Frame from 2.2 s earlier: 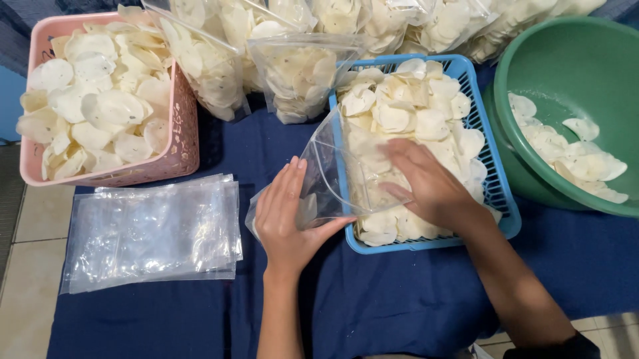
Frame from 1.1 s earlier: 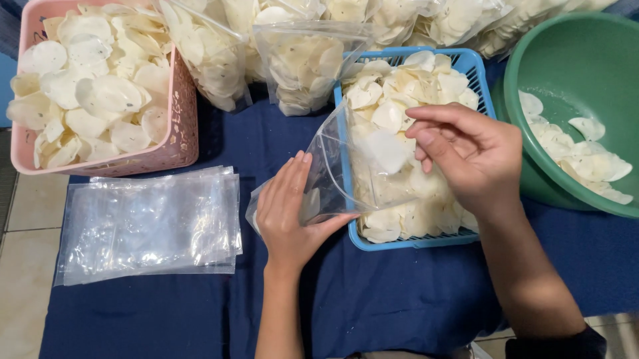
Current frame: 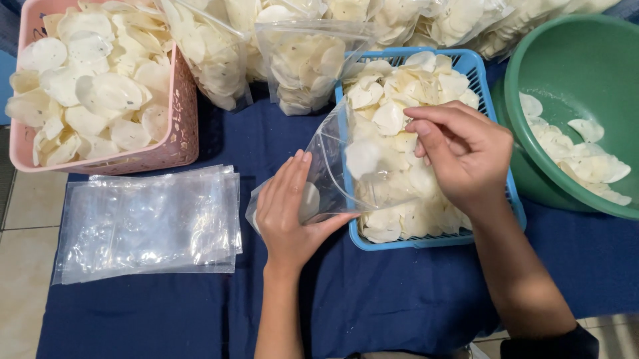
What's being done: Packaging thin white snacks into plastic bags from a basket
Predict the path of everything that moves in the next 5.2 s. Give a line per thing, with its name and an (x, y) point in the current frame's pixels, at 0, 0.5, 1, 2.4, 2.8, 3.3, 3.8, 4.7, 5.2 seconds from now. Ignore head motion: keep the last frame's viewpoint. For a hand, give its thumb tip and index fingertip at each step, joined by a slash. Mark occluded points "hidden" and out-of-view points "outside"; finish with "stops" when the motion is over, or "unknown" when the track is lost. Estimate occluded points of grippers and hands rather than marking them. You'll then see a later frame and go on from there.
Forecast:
thin white chip: hidden hidden hidden (387, 146) (349, 180) hidden hidden hidden hidden
right hand: (417, 127)/(410, 112) (392, 154)/(393, 154) (429, 123)/(424, 114) (393, 143)/(389, 136) (419, 130)/(406, 115) (362, 160)/(361, 135) (407, 134)/(403, 98) (447, 108)/(458, 95) (407, 193)/(408, 171)

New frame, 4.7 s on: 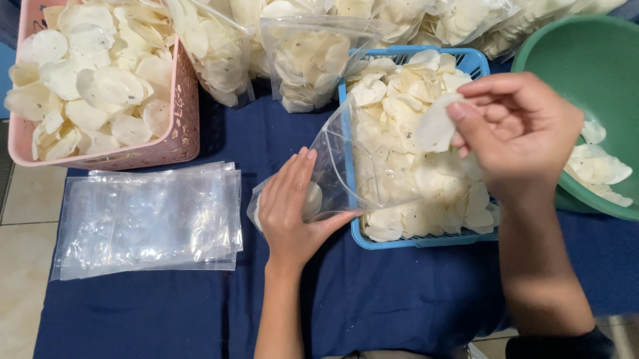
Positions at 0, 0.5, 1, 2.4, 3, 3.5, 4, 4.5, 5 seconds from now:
right hand: (455, 105)/(466, 92) (410, 191)/(411, 168) (463, 104)/(475, 93) (420, 128)/(413, 116) (376, 175)/(376, 144) (442, 107)/(447, 82) (391, 164)/(388, 158) (378, 188)/(376, 163) (402, 138)/(410, 126)

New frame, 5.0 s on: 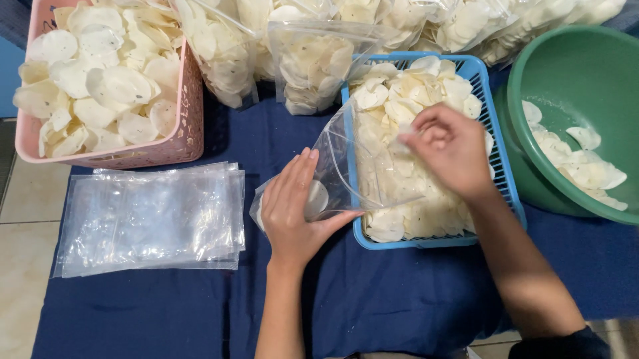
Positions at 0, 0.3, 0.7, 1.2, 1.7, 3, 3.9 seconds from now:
clear zip bag with a few chips: (330, 172) (331, 171) (331, 170) (332, 171) (332, 171) (319, 176) (314, 168)
left hand: (363, 205)/(314, 154) (364, 203)/(313, 154) (365, 205)/(314, 153) (363, 203)/(314, 154) (364, 205)/(314, 154) (359, 212)/(273, 168) (353, 201)/(274, 163)
right hand: (404, 140)/(412, 128) (427, 126)/(432, 102) (390, 206)/(386, 183) (424, 142)/(424, 118) (423, 195)/(410, 197) (428, 132)/(426, 117) (390, 175)/(393, 174)

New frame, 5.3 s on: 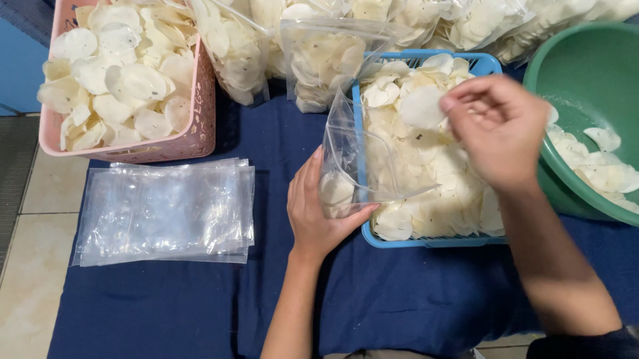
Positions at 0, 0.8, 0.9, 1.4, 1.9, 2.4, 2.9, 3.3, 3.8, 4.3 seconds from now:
right hand: (445, 103)/(452, 96) (425, 165)/(426, 142) (420, 152)/(425, 141) (428, 76)/(429, 64) (431, 137)/(428, 120) (429, 156)/(432, 124) (456, 93)/(467, 61) (421, 125)/(415, 111) (418, 144)/(425, 124) (456, 76)/(473, 75)

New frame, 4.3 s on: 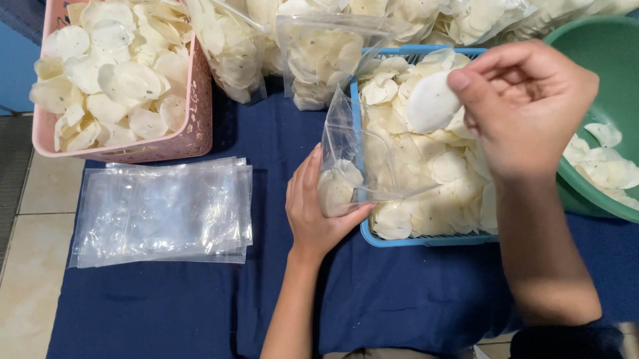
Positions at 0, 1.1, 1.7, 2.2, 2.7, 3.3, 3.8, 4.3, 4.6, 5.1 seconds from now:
clear zip bag with a few chips: (356, 167) (359, 165) (360, 164) (360, 164) (328, 172) (285, 206) (312, 179) (332, 171) (335, 157) (365, 134)
thin white chip: hidden hidden hidden hidden (271, 160) (276, 155) (309, 133) (387, 79) hidden hidden
left hand: (376, 198)/(318, 152) (377, 198)/(317, 151) (378, 198)/(318, 150) (377, 199)/(321, 152) (383, 205)/(283, 145) (344, 229)/(236, 174) (369, 219)/(269, 154) (368, 196)/(293, 158) (407, 204)/(298, 129) (406, 173)/(329, 93)
right hand: (456, 72)/(474, 70) (428, 108)/(425, 105) (401, 148)/(405, 140) (455, 82)/(459, 65) (369, 209)/(346, 184) (295, 159)/(282, 146) (289, 169)/(279, 157) (396, 87)/(403, 40) (371, 171)/(359, 162) (379, 161)/(383, 134)

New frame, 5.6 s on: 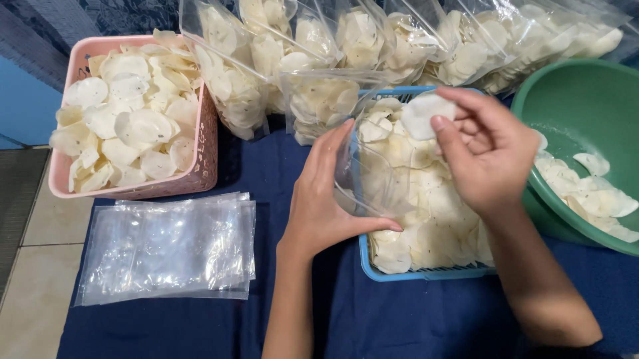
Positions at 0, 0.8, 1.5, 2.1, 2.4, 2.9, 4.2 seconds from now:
right hand: (436, 124)/(442, 89) (401, 148)/(401, 143) (437, 112)/(439, 108) (406, 177)/(406, 154) (417, 134)/(419, 121) (436, 103)/(438, 96) (398, 158)/(387, 145)

